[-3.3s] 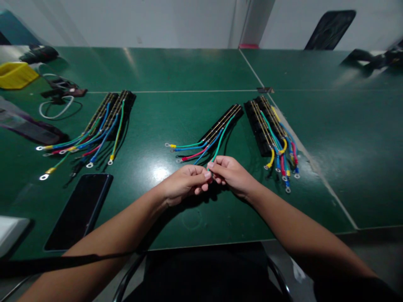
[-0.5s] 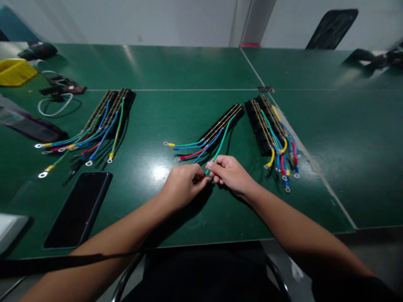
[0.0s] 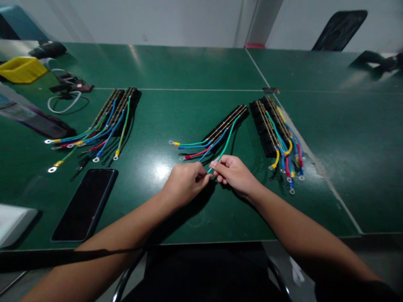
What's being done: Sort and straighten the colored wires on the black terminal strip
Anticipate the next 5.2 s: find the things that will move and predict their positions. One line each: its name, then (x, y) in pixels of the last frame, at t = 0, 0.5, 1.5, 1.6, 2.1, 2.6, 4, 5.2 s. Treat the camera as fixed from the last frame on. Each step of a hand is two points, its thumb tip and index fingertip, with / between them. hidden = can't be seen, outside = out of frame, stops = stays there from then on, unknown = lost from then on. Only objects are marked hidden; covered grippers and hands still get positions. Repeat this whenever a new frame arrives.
left hand: (210, 176)/(203, 178) (211, 175)/(205, 180) (211, 175)/(205, 181) (212, 176)/(206, 180) (212, 176)/(206, 179) (212, 175)/(205, 178) (217, 173)/(210, 179) (218, 174)/(216, 182)

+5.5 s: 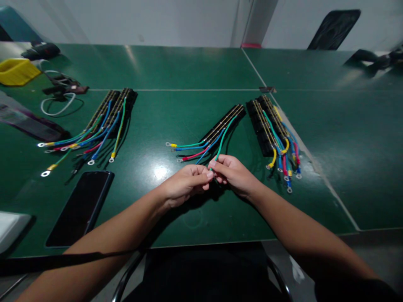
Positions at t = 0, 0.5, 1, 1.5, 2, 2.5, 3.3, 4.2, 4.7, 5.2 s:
left hand: (215, 175)/(211, 183) (215, 175)/(208, 183) (215, 175)/(206, 183) (215, 174)/(206, 183) (215, 174)/(205, 182) (216, 175)/(210, 184) (218, 175)/(213, 184) (212, 182)/(218, 175) (214, 178)/(216, 178) (216, 175)/(213, 177)

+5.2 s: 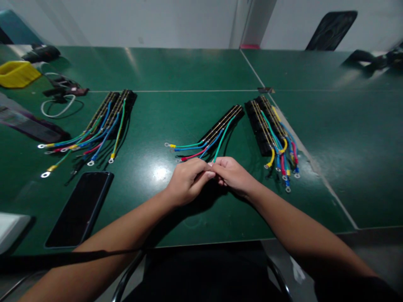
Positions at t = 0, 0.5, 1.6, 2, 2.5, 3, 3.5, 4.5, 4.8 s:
left hand: (214, 175)/(211, 177) (212, 171)/(211, 174) (213, 181)/(205, 188) (212, 183)/(205, 186) (212, 185)/(206, 186) (213, 185)/(206, 178) (209, 175)/(204, 180) stops

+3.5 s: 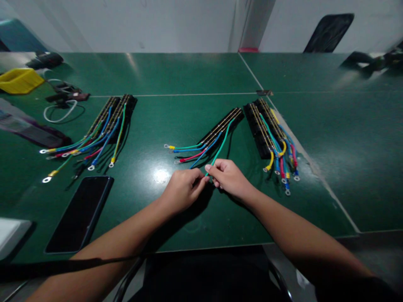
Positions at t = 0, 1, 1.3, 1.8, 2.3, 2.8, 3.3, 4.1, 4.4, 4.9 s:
left hand: (208, 179)/(203, 183) (206, 179)/(201, 184) (206, 178)/(201, 185) (207, 178)/(201, 185) (207, 177)/(201, 185) (211, 179)/(204, 182) (211, 175)/(211, 182) (212, 178)/(210, 184) (212, 177)/(207, 184) (212, 178)/(211, 185)

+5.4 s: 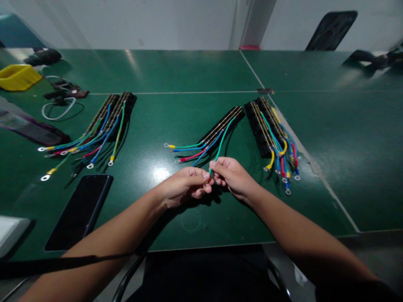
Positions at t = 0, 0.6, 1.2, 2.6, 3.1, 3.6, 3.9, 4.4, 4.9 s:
left hand: (213, 177)/(210, 184) (213, 176)/(207, 184) (213, 175)/(207, 184) (213, 176)/(207, 183) (213, 177)/(209, 184) (213, 177)/(210, 184) (214, 177)/(211, 186) (214, 180)/(210, 175) (214, 189)/(219, 181)

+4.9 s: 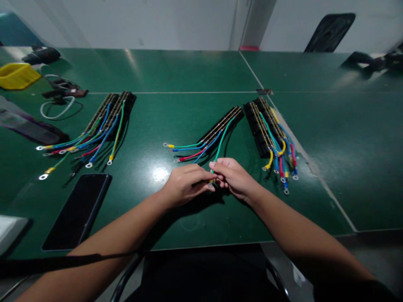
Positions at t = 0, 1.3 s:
left hand: (212, 188)/(218, 180) (214, 179)/(209, 183)

